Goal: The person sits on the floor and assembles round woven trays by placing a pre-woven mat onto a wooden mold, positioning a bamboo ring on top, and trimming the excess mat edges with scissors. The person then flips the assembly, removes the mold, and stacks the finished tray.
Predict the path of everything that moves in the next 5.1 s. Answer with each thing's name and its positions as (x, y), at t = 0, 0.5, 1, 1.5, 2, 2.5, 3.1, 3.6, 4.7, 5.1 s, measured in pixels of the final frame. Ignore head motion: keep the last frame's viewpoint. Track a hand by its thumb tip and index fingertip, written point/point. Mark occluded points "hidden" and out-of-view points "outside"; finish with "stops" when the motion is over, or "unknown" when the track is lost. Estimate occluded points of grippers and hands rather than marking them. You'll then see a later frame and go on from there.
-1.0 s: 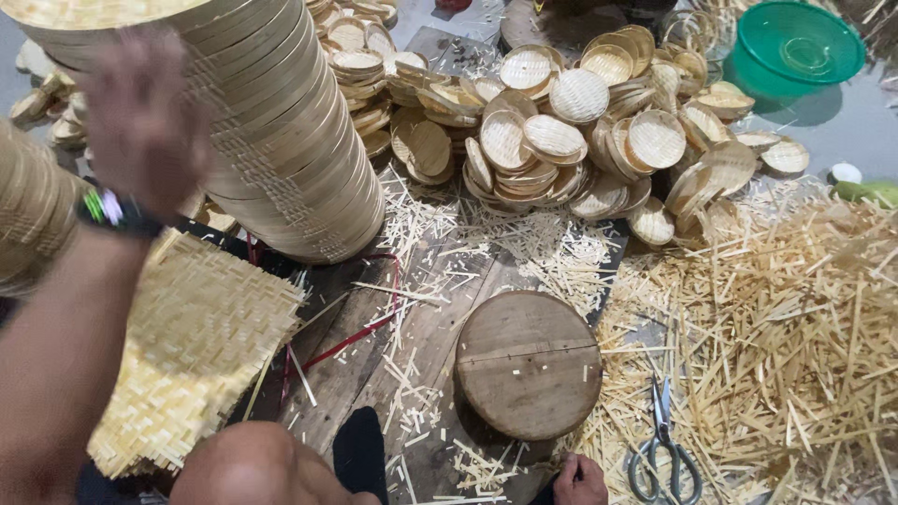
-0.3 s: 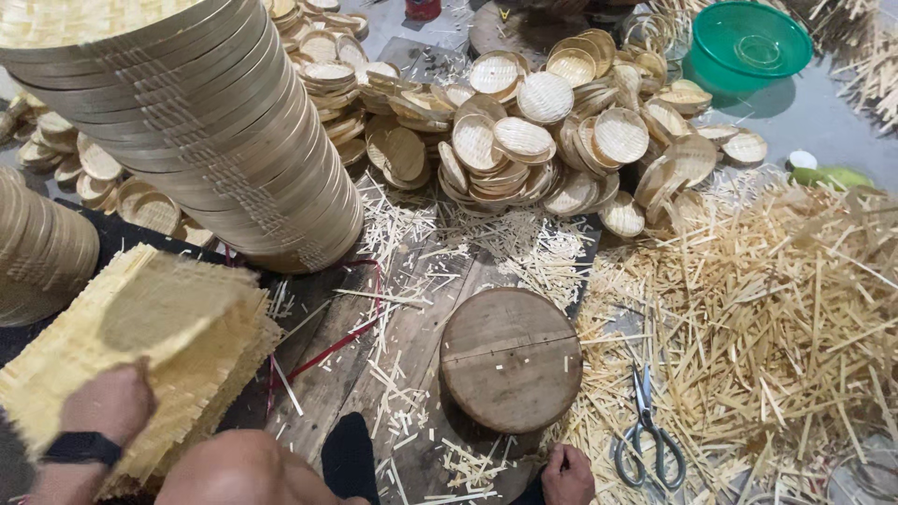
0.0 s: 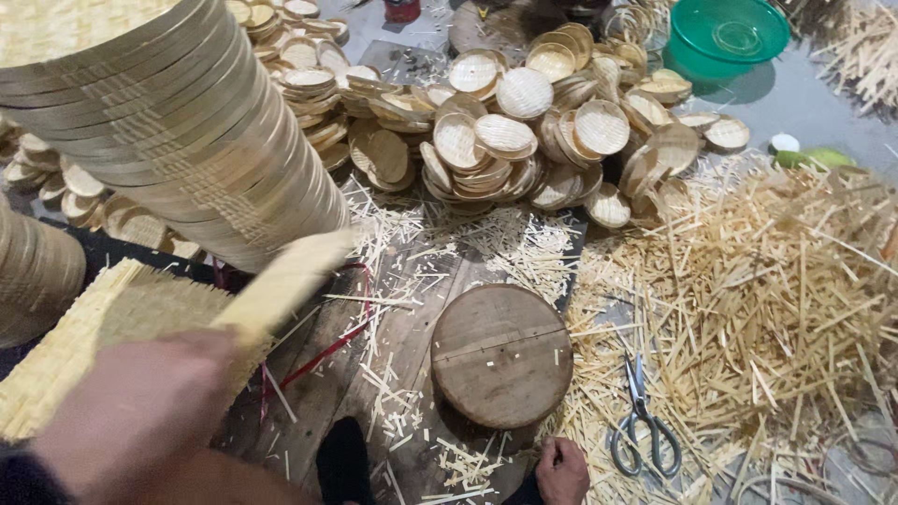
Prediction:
square woven bamboo mat: (278, 292) (516, 388) (514, 392) (519, 391) (549, 415) (526, 382) (518, 390) (490, 392) (527, 391) (527, 391)
thin bamboo ring: hidden hidden hidden hidden hidden hidden hidden hidden (851, 466) (635, 377)
left hand: (225, 382)/(241, 335) (468, 456)/(489, 432) (447, 369)/(437, 365) (450, 373)/(436, 368) (524, 450)/(530, 438) (458, 375)/(456, 365) (453, 370)/(438, 362) (441, 371)/(423, 363) (554, 344)/(568, 355) (472, 311)/(511, 326)
right hand: (550, 437)/(551, 439) (589, 428)/(583, 427) (573, 431)/(589, 428) (512, 423)/(525, 386) (511, 438)/(521, 402) (509, 421)/(522, 383) (509, 421)/(520, 384) (673, 482)/(707, 474) outside (847, 393)/(785, 397)

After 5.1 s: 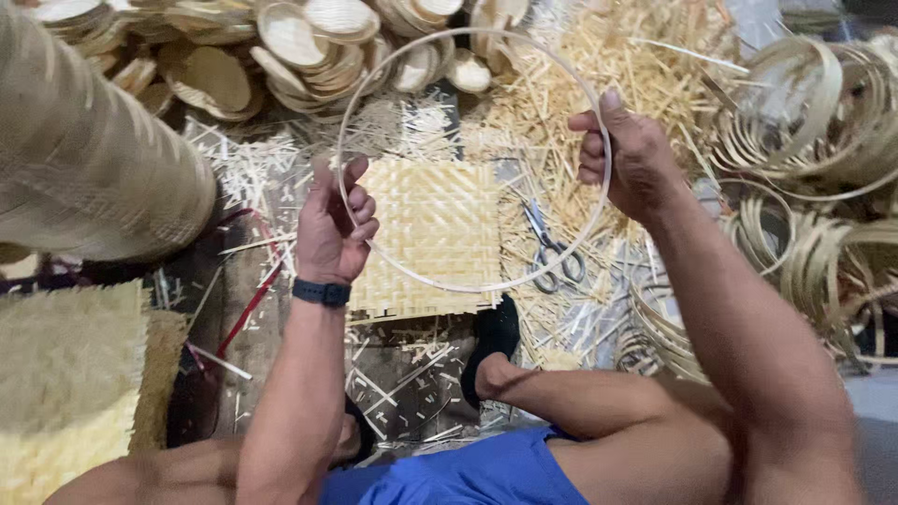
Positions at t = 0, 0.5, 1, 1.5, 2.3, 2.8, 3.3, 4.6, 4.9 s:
thin bamboo ring: (474, 160) (443, 175) (440, 226) (424, 209) (428, 264) (406, 258) (409, 260) (414, 262) (415, 268)
left hand: (312, 165)/(359, 167) (309, 203)/(326, 236) (320, 208)/(323, 241) (310, 225)/(328, 226) (328, 238)/(346, 242) (331, 258)/(325, 254) (341, 271)/(333, 270) (347, 274)/(341, 274) (347, 281)/(341, 281)
right hand: (614, 93)/(582, 124) (571, 117)/(560, 154) (549, 154)/(550, 191) (539, 175)/(522, 194) (495, 181)/(498, 205) (475, 243)/(479, 232) (477, 249)/(484, 246) stops

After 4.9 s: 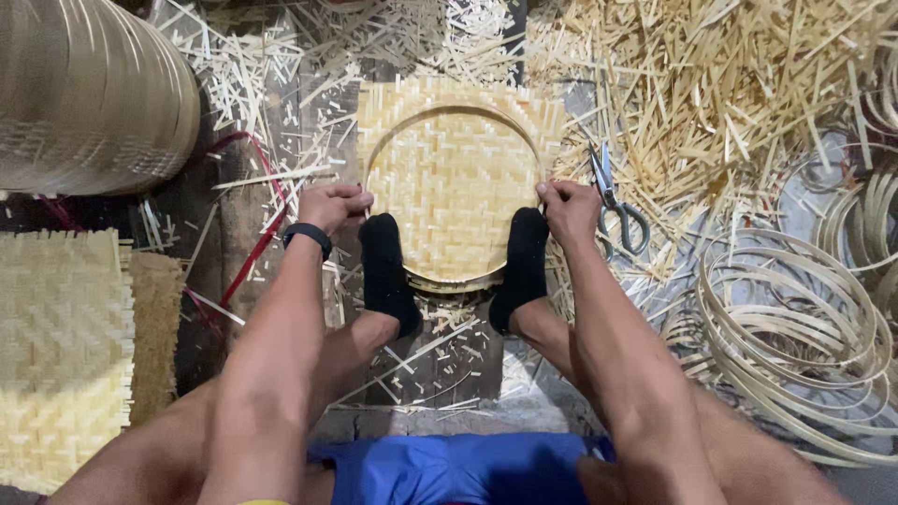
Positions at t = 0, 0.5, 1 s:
left hand: (370, 196)/(362, 192) (470, 91)/(467, 75) (463, 94)/(457, 95)
right hand: (540, 185)/(546, 184) (418, 267)/(416, 221) (476, 98)/(476, 84)

